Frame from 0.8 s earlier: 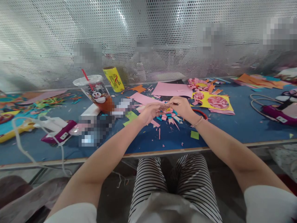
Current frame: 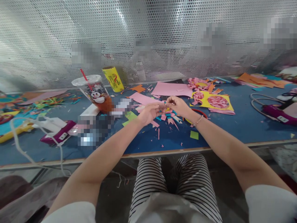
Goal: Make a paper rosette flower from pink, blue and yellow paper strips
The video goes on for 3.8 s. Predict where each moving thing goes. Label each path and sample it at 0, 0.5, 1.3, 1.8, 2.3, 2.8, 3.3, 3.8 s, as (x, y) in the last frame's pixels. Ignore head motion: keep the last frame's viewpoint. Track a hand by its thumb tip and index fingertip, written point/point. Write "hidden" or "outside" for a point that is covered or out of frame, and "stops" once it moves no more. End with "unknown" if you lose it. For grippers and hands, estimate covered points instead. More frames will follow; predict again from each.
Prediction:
left hand: (159, 107)/(166, 106) (161, 109)/(168, 106) (162, 111)/(168, 109) (157, 102)/(153, 104) (160, 112)/(157, 106) (159, 111)/(157, 100) (155, 105)/(153, 95) (155, 107)/(153, 102)
right hand: (166, 104)/(167, 104) (168, 105)/(168, 105) (169, 107)/(169, 108) (175, 98)/(176, 99) (183, 96)/(184, 94) (178, 99)/(180, 101) (183, 100)/(179, 100) (179, 102)/(179, 103)

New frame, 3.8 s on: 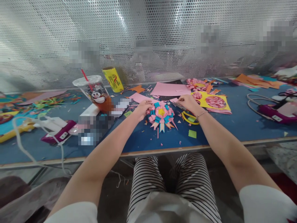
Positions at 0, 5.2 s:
right hand: (178, 101)/(178, 103) (170, 104)/(171, 103)

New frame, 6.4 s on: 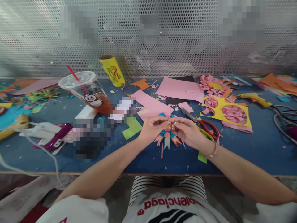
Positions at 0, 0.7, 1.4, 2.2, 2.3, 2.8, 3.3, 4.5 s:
left hand: (169, 123)/(170, 122) (175, 150)/(174, 150) (177, 165)/(176, 165) (171, 125)/(169, 124) (171, 124)/(169, 124) (172, 126)/(170, 128) (172, 126)/(170, 130) (171, 126)/(169, 127)
right hand: (173, 123)/(170, 121) (184, 153)/(173, 151) (187, 165)/(177, 166) (179, 121)/(171, 121) (179, 122)/(171, 122) (180, 127)/(169, 125) (180, 127)/(169, 125) (177, 135)/(166, 126)

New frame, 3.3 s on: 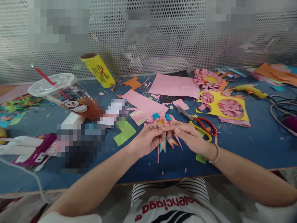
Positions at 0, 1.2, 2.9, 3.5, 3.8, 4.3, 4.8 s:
yellow paper sheet with circular cutouts: (218, 105) (218, 105) hidden (218, 104) (218, 101) (212, 90) (164, 112)
left hand: (166, 129)/(165, 134) (165, 129)/(162, 130) (140, 107)/(140, 111) (144, 109)/(141, 113) (144, 110)/(142, 113) (150, 113)/(148, 115) (153, 116)/(156, 113)
right hand: (175, 131)/(162, 129) (173, 138)/(159, 130) unknown

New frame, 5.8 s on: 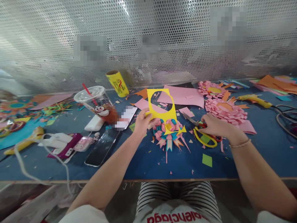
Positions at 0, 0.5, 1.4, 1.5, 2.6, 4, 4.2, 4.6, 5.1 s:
yellow paper sheet with circular cutouts: (164, 111) (163, 109) (154, 100) (164, 112) stops
scissors with red and yellow handles: (197, 126) (199, 126) (211, 106) (203, 111) (183, 125) (184, 128) (184, 129) (184, 128) (182, 127)
left hand: (154, 115)/(152, 110) (153, 114)/(150, 108) (149, 111)/(147, 112) (157, 114)/(157, 117) (169, 123)/(169, 126) (170, 126)/(169, 129) stops
right hand: (199, 129)/(201, 123) (207, 134)/(204, 128) (201, 112)/(199, 107) (198, 118)/(192, 114) (184, 139)/(190, 140) (185, 142)/(178, 140) (185, 142)/(177, 138) (183, 141)/(192, 145) (182, 138)/(173, 129)

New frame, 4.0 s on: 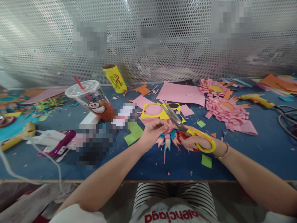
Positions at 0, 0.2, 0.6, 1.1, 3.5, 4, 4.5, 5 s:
scissors with red and yellow handles: (184, 128) (184, 128) (184, 128) (182, 127) hidden hidden (238, 93) (193, 108)
left hand: (169, 126)/(168, 128) (170, 126)/(168, 128) (171, 128)/(169, 129) (170, 128)/(167, 129) (163, 117)/(161, 121) (159, 114)/(158, 119) (148, 113)/(144, 108) (149, 116)/(147, 108)
right hand: (184, 143)/(177, 141) (184, 143)/(176, 139) (183, 141)/(192, 146) (181, 138)/(172, 129) unknown

